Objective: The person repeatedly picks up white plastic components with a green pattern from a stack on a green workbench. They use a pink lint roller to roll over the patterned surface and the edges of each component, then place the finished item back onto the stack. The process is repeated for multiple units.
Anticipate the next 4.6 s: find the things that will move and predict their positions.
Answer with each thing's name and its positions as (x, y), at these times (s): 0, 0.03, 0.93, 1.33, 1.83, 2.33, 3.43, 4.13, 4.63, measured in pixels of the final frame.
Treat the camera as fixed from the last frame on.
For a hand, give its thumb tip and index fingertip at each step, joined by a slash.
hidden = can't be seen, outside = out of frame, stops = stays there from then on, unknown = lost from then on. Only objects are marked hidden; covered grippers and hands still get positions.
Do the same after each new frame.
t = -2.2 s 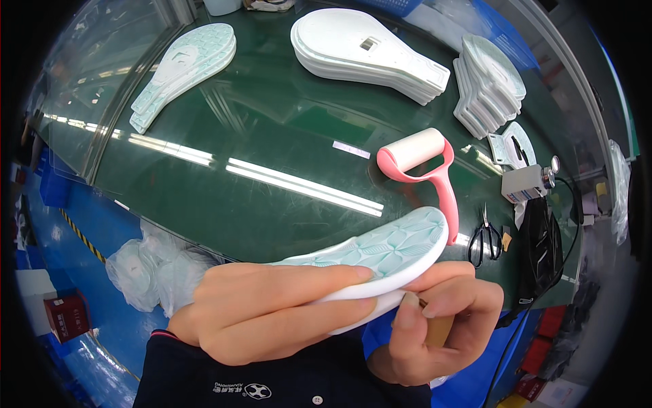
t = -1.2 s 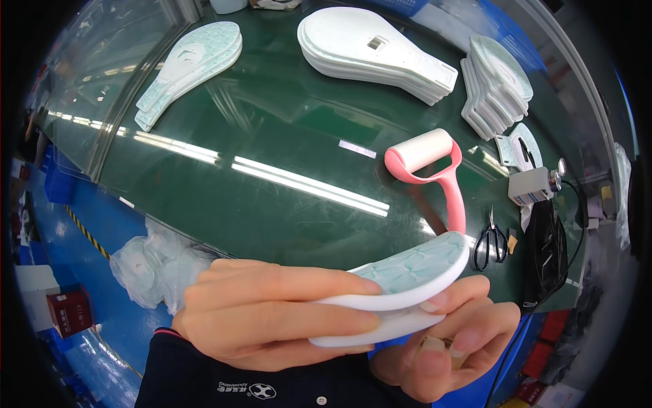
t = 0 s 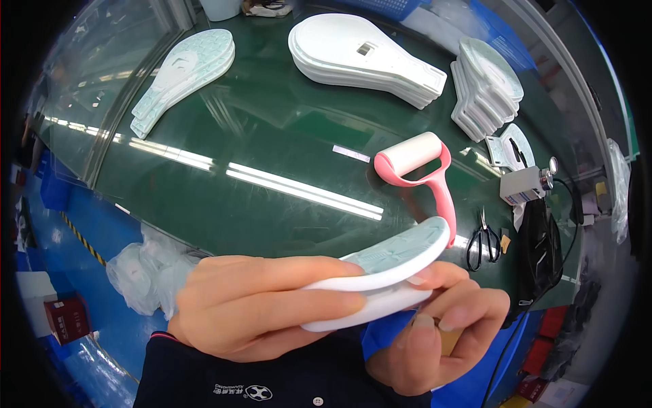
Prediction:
white plastic component with green pattern: (375, 275) (376, 277) (381, 279) (374, 266) (371, 289) (364, 300) (316, 257) (322, 258) (323, 291)
pink lint roller: (419, 175) (419, 175) (419, 175) (419, 175) (419, 175) (419, 175) (460, 258) (452, 275) (441, 166)
small tan scraper piece: (446, 337) (445, 339) (429, 346) (438, 335) (499, 252) (467, 201) stops
left hand: (322, 312)/(341, 293) (322, 315)/(341, 295) (330, 323)/(346, 301) (345, 315)/(350, 302) (311, 322)/(324, 304) (307, 336)/(315, 315) (273, 262)/(268, 231) (286, 272)/(285, 251) (260, 326)/(270, 312)
right hand: (405, 324)/(455, 305) (407, 331)/(454, 312) (396, 319)/(439, 319) (387, 318)/(437, 311) (488, 235)/(501, 228) (496, 201)/(506, 189) (482, 314)/(502, 253) (481, 329)/(502, 248) (460, 184)/(474, 164)

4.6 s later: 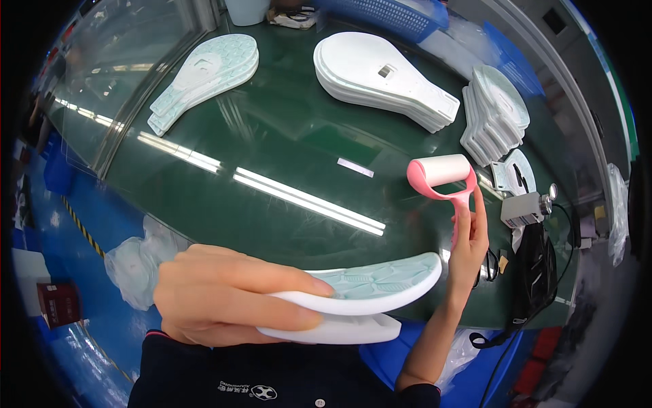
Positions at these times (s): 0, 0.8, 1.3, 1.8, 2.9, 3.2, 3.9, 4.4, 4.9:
white plastic component with green pattern: (351, 296) (357, 300) (367, 299) (372, 300) (377, 277) (383, 257) (420, 267) (422, 251) (375, 265)
left hand: (288, 326)/(308, 312) (311, 349)/(337, 334) (323, 331)/(337, 313) (329, 341)/(347, 319) (368, 335)/(372, 294) (347, 309)/(347, 220) (335, 286)/(327, 254) (328, 300)/(320, 274) (330, 250)/(330, 241)
right hand: (465, 208)/(479, 190) (367, 327)/(406, 277) (390, 323)/(439, 307) (379, 314)/(452, 294) (398, 274)/(423, 237) (430, 293)/(476, 252) (438, 309)/(452, 252) (437, 312)/(477, 248) (392, 305)/(464, 254)

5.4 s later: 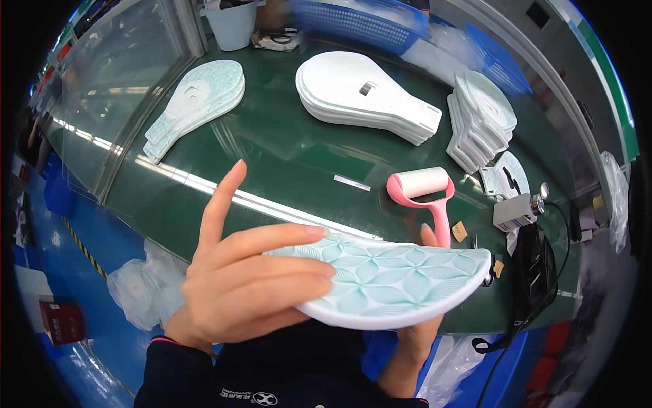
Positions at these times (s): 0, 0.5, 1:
white plastic component with green pattern: (372, 277) (371, 289) (346, 271)
left hand: (330, 285)/(318, 278) (344, 324)/(337, 306) (314, 312)/(335, 299)
right hand: (399, 287)/(428, 233) (398, 268)/(418, 221) (441, 228)/(465, 203)

